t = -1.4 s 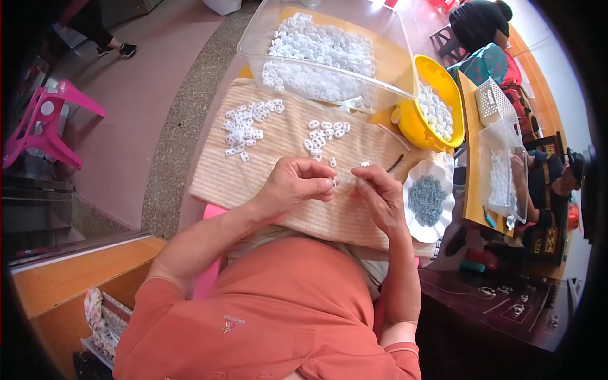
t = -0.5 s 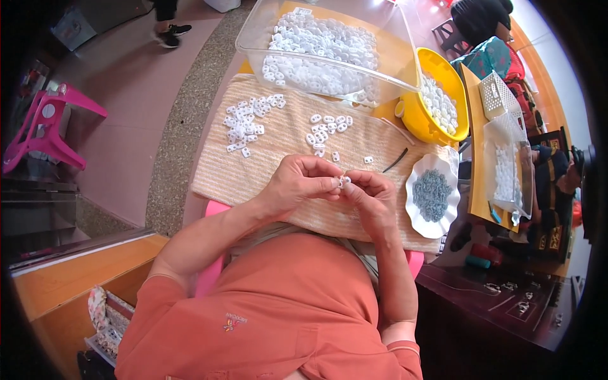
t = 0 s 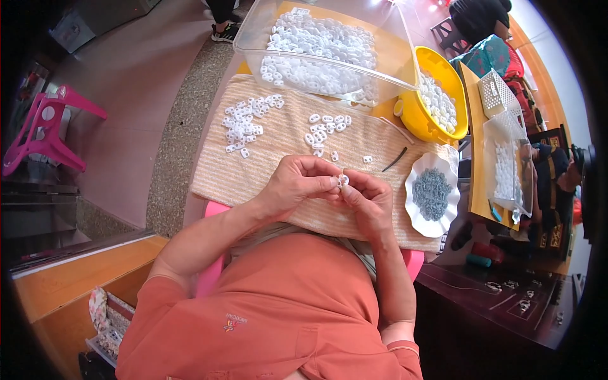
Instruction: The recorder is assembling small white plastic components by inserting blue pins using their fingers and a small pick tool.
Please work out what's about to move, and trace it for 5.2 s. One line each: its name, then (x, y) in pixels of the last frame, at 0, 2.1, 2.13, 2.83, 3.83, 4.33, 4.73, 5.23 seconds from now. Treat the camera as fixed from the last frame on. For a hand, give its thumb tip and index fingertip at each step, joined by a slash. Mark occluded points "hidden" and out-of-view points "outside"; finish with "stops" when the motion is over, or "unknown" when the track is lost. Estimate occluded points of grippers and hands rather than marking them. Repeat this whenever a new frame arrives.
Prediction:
white oval plastic shell: (344, 180) (349, 186) (349, 186) (348, 187) (348, 186) (345, 191) (356, 183) hidden
right hand: (346, 189)/(342, 174) (353, 193)/(348, 176) (353, 193)/(348, 176) (349, 195)/(344, 179) (348, 194)/(346, 174) (341, 198)/(341, 180) (356, 186)/(359, 180) (425, 156)/(429, 143)

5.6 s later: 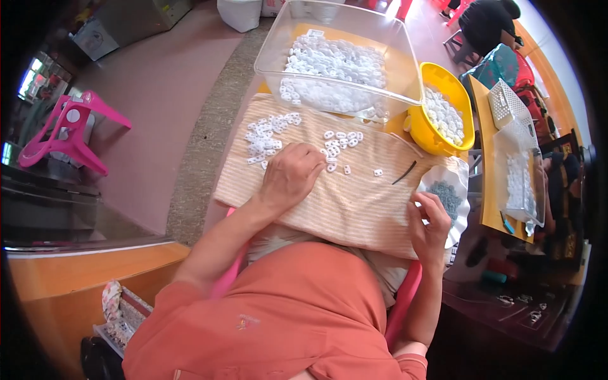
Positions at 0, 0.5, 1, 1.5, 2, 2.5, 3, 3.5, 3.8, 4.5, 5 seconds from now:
small white plastic insert: hidden hidden hidden hidden hidden (306, 168) (356, 216) (363, 221) (361, 223) hidden hidden
left hand: (322, 166)/(321, 161) (281, 143)/(276, 137) (275, 151)/(272, 148) (282, 149)/(281, 145) (281, 146)/(283, 142) (303, 160)/(303, 162) (355, 209)/(356, 208) (359, 211)/(366, 209) (358, 214)/(357, 215) stops
right hand: (416, 208)/(416, 195) (418, 214)/(420, 204) (420, 218)/(421, 210) (418, 219)/(420, 212) (417, 222)/(418, 215) (423, 223)/(423, 216) (373, 233)/(383, 219) (370, 221)/(376, 215) (364, 227)/(369, 220) (427, 229)/(435, 220) (418, 236)/(432, 226)

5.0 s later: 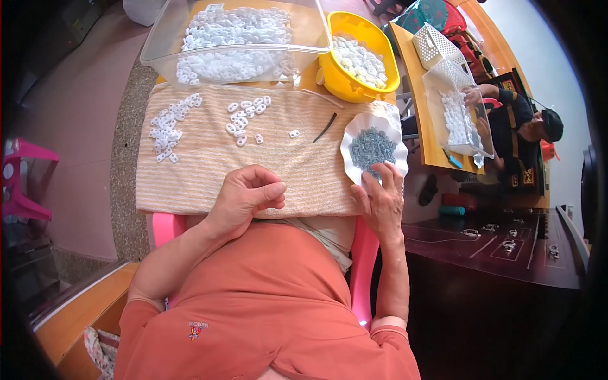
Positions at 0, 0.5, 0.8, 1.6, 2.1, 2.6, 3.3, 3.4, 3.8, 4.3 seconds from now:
left hand: (280, 186)/(276, 182) (280, 186)/(277, 185) (280, 186)/(277, 185) (281, 185)/(277, 185) (280, 188)/(277, 187) (288, 196)/(287, 192) (289, 201)/(286, 202) (289, 200)/(285, 200) (287, 198)/(283, 198) (286, 195)/(282, 195)
right hand: (356, 190)/(369, 176) (358, 188)/(370, 175) (359, 189)/(369, 176) (357, 187)/(362, 181) (364, 186)/(366, 183) (340, 193)/(344, 189) (296, 211)/(299, 204) (296, 210)/(298, 202) (295, 206)/(294, 206) (298, 206)/(301, 201)

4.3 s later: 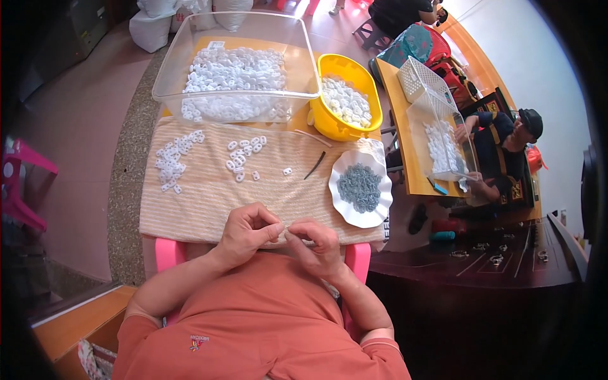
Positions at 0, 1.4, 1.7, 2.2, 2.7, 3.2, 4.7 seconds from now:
left hand: (280, 226)/(277, 226) (277, 220)/(273, 221) (276, 218)/(278, 215) stops
right hand: (291, 236)/(293, 231) (288, 224)/(285, 220) stops

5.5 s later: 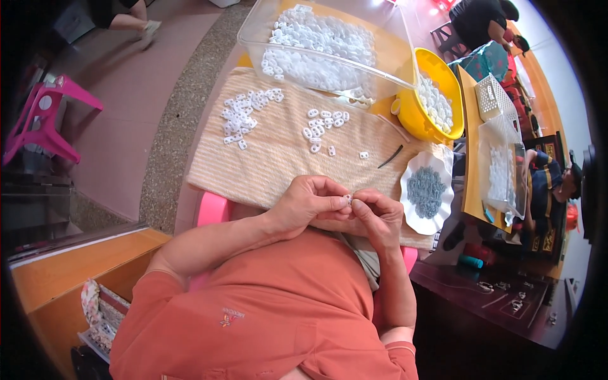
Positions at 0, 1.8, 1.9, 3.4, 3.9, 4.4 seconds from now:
small white plastic insert: (349, 199) (343, 189) (344, 189) (339, 183) stops
left hand: (343, 200)/(347, 195) (338, 192)/(343, 186) (337, 192)/(342, 186) (333, 182)/(335, 179) stops
right hand: (356, 203)/(354, 198) (321, 155)/(324, 147) (324, 158)/(327, 149) (347, 171)/(350, 164) (348, 179)/(345, 166) (352, 183)/(347, 167)

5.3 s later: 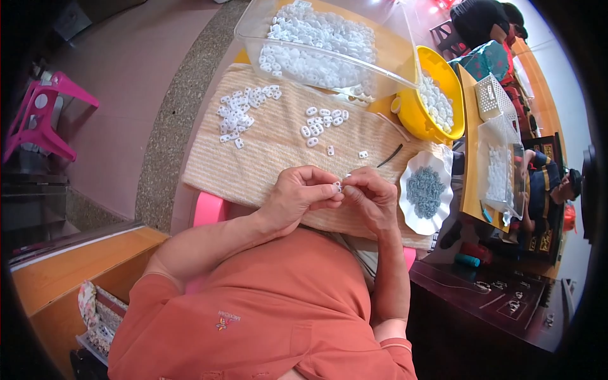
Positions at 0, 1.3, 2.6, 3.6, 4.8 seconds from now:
small white plastic insert: (337, 186) hidden (340, 190) (345, 196) hidden
white oval plastic shell: (347, 177) (350, 187) (347, 190) (350, 195) hidden
right hand: (347, 189)/(345, 182) (349, 194)/(350, 177) (346, 198)/(346, 180) (348, 202)/(347, 184) (423, 149)/(424, 141)

